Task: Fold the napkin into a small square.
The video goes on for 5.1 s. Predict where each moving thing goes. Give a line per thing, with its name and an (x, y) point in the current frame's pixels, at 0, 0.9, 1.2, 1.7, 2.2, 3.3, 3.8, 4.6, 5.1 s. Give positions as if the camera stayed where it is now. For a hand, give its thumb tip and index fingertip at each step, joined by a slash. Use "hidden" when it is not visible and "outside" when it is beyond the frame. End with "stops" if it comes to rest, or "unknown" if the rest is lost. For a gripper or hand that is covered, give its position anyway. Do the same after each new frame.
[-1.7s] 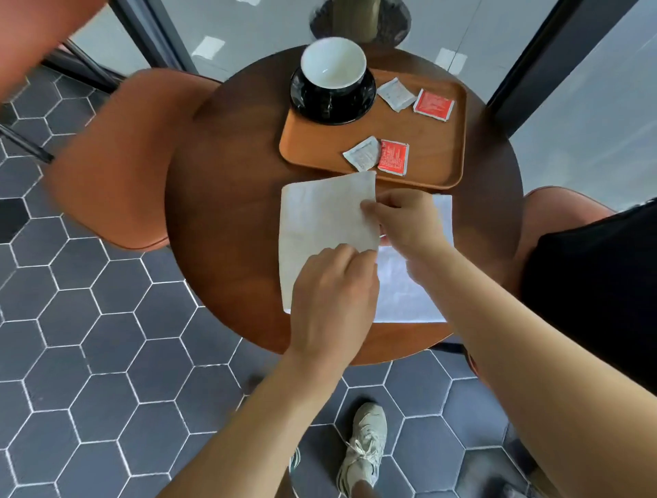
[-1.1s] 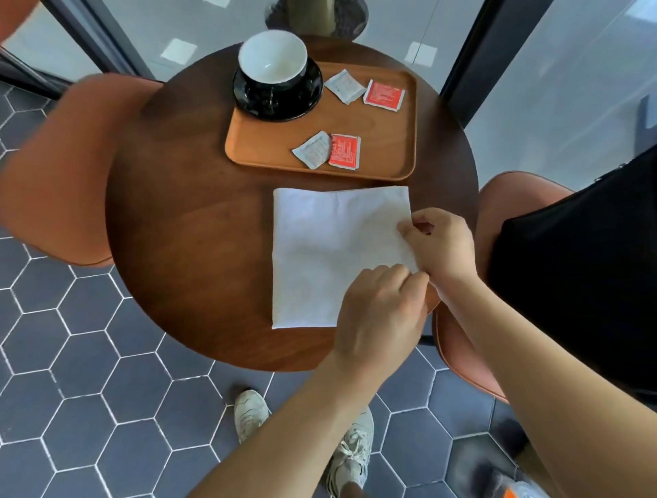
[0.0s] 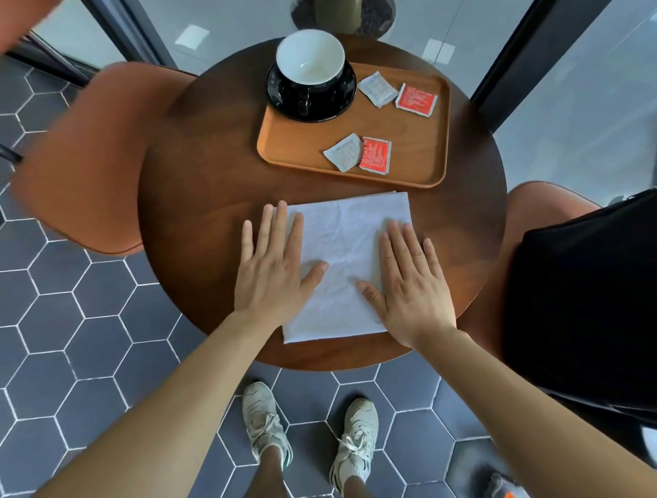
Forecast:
left hand: (322, 259)/(293, 214) (277, 326)/(289, 322) (270, 321)/(292, 314) (300, 342)/(297, 292) (285, 298)/(279, 283) (319, 281)/(312, 239) (323, 281)/(306, 237) (326, 281)/(304, 239) (293, 279)/(255, 249)
right hand: (361, 279)/(390, 232) (392, 331)/(391, 300) (391, 334)/(390, 300) (418, 308)/(409, 305) (400, 255)/(403, 259) (351, 266)/(352, 228) (350, 271)/(372, 224) (329, 249)/(339, 215) (338, 249)/(341, 215)

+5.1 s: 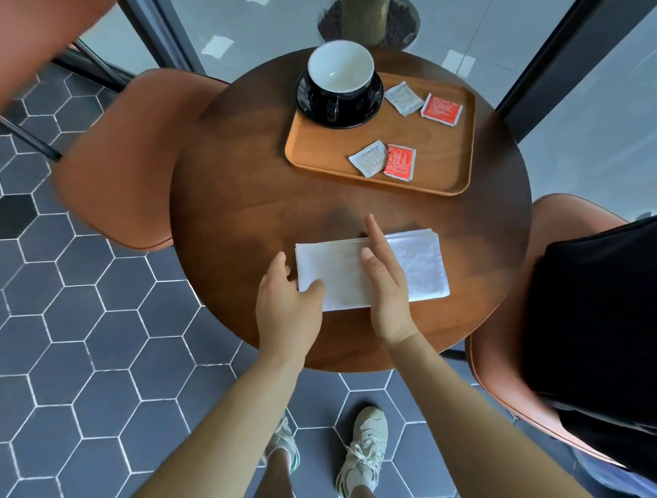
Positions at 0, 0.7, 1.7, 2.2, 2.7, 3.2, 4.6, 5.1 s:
white cloth napkin: (370, 270) (360, 270) (394, 257) (398, 260) (395, 263) (394, 264) (387, 260) (375, 255)
left hand: (316, 279)/(279, 249) (303, 275)/(306, 270) (422, 280)/(416, 289) (408, 276)/(393, 239) (414, 279)/(391, 232) (407, 282)/(391, 230) (356, 266)/(349, 260) (351, 249)/(349, 226)
right hand: (364, 251)/(366, 219) (402, 248)/(409, 219) (439, 266)/(426, 261) (424, 260)/(426, 246) (419, 261)/(418, 232) (399, 275)/(412, 235) (412, 266)/(422, 232) (400, 262)/(411, 253)

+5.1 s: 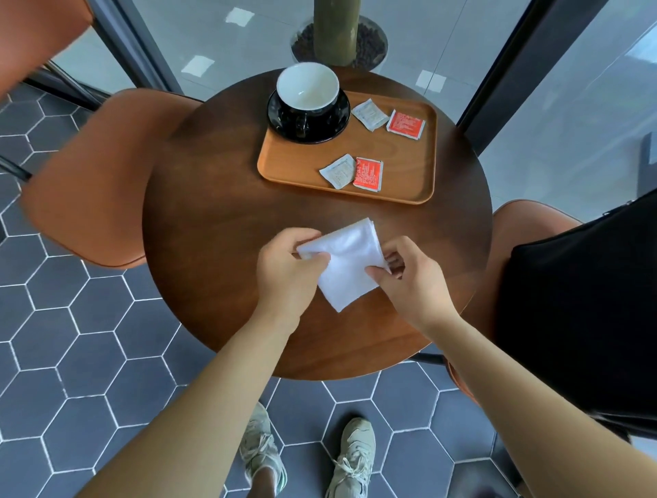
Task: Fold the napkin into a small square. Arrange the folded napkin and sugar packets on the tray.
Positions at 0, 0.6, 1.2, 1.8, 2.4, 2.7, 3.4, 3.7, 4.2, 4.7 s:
white cloth napkin: (346, 263) (301, 231) (307, 186) (292, 177) (330, 171) (367, 156) (397, 174) stops
brown and white sugar packet: (338, 171) (338, 171) (338, 171) (340, 166) (368, 134) (378, 118) stops
red and black packet: (369, 175) (369, 175) (369, 175) (367, 165) (393, 131) (409, 109) stops
left hand: (322, 258)/(319, 236) (289, 252)/(276, 219) (295, 207)/(285, 176) (286, 188)/(272, 161) (320, 180)/(310, 153) (356, 163)/(350, 138) (382, 184)/(381, 165) (380, 183)/(377, 165) (382, 152)/(378, 139) (388, 142)/(380, 133)
right hand: (370, 268)/(381, 260) (317, 238)/(331, 238) (328, 189)/(337, 187) (359, 178)/(344, 165) (384, 145)/(370, 135) (402, 121)/(391, 131) (414, 190)/(420, 177) (410, 188)/(421, 163) (422, 140)/(424, 132) (421, 127)/(417, 123)

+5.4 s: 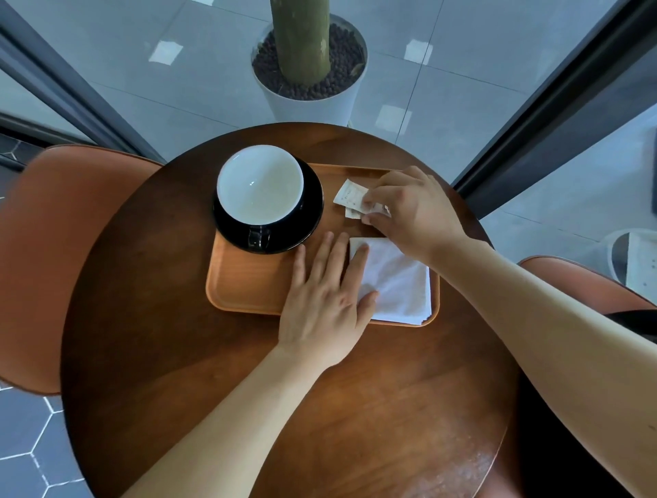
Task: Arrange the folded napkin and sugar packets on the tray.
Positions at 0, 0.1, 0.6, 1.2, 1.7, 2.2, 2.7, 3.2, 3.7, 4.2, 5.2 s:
brown and white sugar packet: (354, 196) (355, 194) (350, 187) (342, 195) (342, 195) (342, 195) (334, 193) (354, 196) (355, 205) (359, 193) (352, 194)
brown and white sugar packet: (354, 214) (354, 214) (354, 214) (361, 215) (362, 191) (360, 198) (347, 201) (354, 196) (354, 204) (360, 193) (352, 192)
left hand: (371, 287)/(356, 245) (372, 288)/(356, 246) (367, 288)/(355, 247) (366, 289)/(354, 248) (366, 287)/(354, 248) (365, 290)/(353, 248) (363, 290)/(352, 249) (364, 290)/(352, 249) (373, 257)/(351, 226) (362, 215)/(371, 197) (345, 281)/(346, 248)
right hand: (368, 212)/(367, 203) (372, 203)/(369, 203) (373, 193)/(377, 193) (382, 210)/(382, 219) (379, 181)/(372, 178) (373, 165)/(348, 181) (354, 199)/(325, 180) (356, 189)/(357, 182) (368, 193)/(370, 185) (374, 202)/(382, 195) (367, 211)/(369, 206)

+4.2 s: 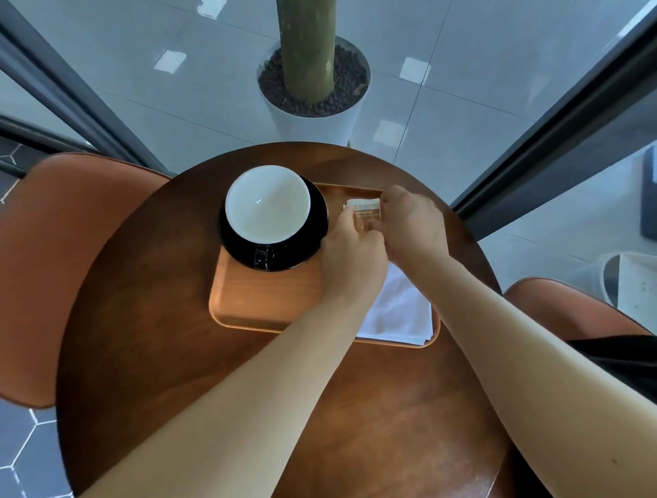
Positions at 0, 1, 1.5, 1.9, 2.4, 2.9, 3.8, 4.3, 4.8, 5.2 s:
red and black packet: (407, 224) (407, 224) (407, 224) (407, 224) (407, 224) (423, 223) (449, 205) (422, 214) stops
red and black packet: (407, 248) (407, 248) (407, 248) (407, 248) (407, 248) (411, 248) (416, 235) (403, 236) (409, 263) (415, 237)
left hand: (367, 237)/(376, 219) (347, 300)/(349, 267) (345, 303)/(349, 268) (345, 304)/(349, 268) (345, 302)/(344, 269) (397, 225)/(389, 227) (414, 233)/(399, 233) (386, 238)/(383, 234) (382, 273)/(383, 265) (388, 286)/(379, 269)
right hand: (378, 223)/(386, 216) (370, 231)/(372, 226) (363, 239)/(365, 224) (355, 225)/(356, 214) (414, 235)/(419, 220) (423, 232)/(426, 219) (461, 205)/(453, 209) (439, 205)/(424, 229) (425, 259)/(423, 237) (432, 236)/(430, 218)

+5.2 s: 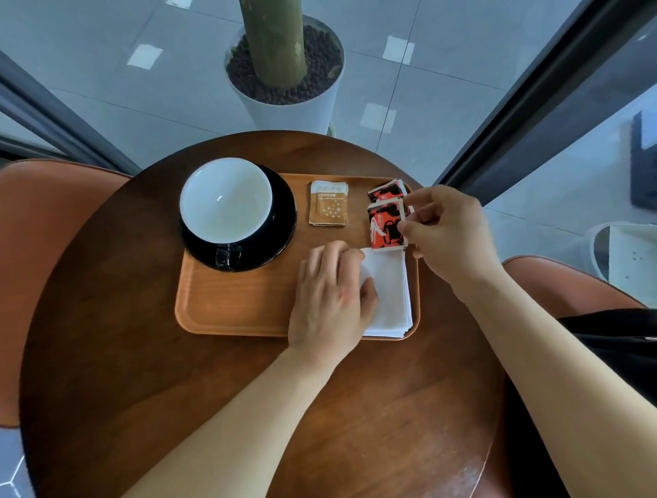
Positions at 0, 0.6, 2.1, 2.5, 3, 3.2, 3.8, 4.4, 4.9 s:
red and black packet: (388, 192) (382, 195) (388, 200) (370, 214) (369, 214) (371, 215) (363, 212) (360, 206) (359, 204)
red and black packet: (387, 224) (370, 216) (362, 214) (361, 214) (361, 214) (366, 214) (363, 212) (362, 207) (360, 205)
left hand: (364, 278)/(354, 261) (365, 280)/(362, 244) (367, 281)/(360, 245) (367, 283)/(357, 247) (365, 281)/(355, 243) (362, 279)/(352, 237) (365, 259)/(341, 224) (359, 251)/(336, 223) (359, 247)/(335, 217)
right hand: (406, 222)/(403, 203) (397, 202)/(402, 204) (405, 176)/(405, 187) (386, 193)/(390, 194) (367, 204)/(365, 186) (373, 203)/(373, 178) (365, 209)/(375, 195) (359, 222)/(369, 194) (360, 220)/(370, 196)

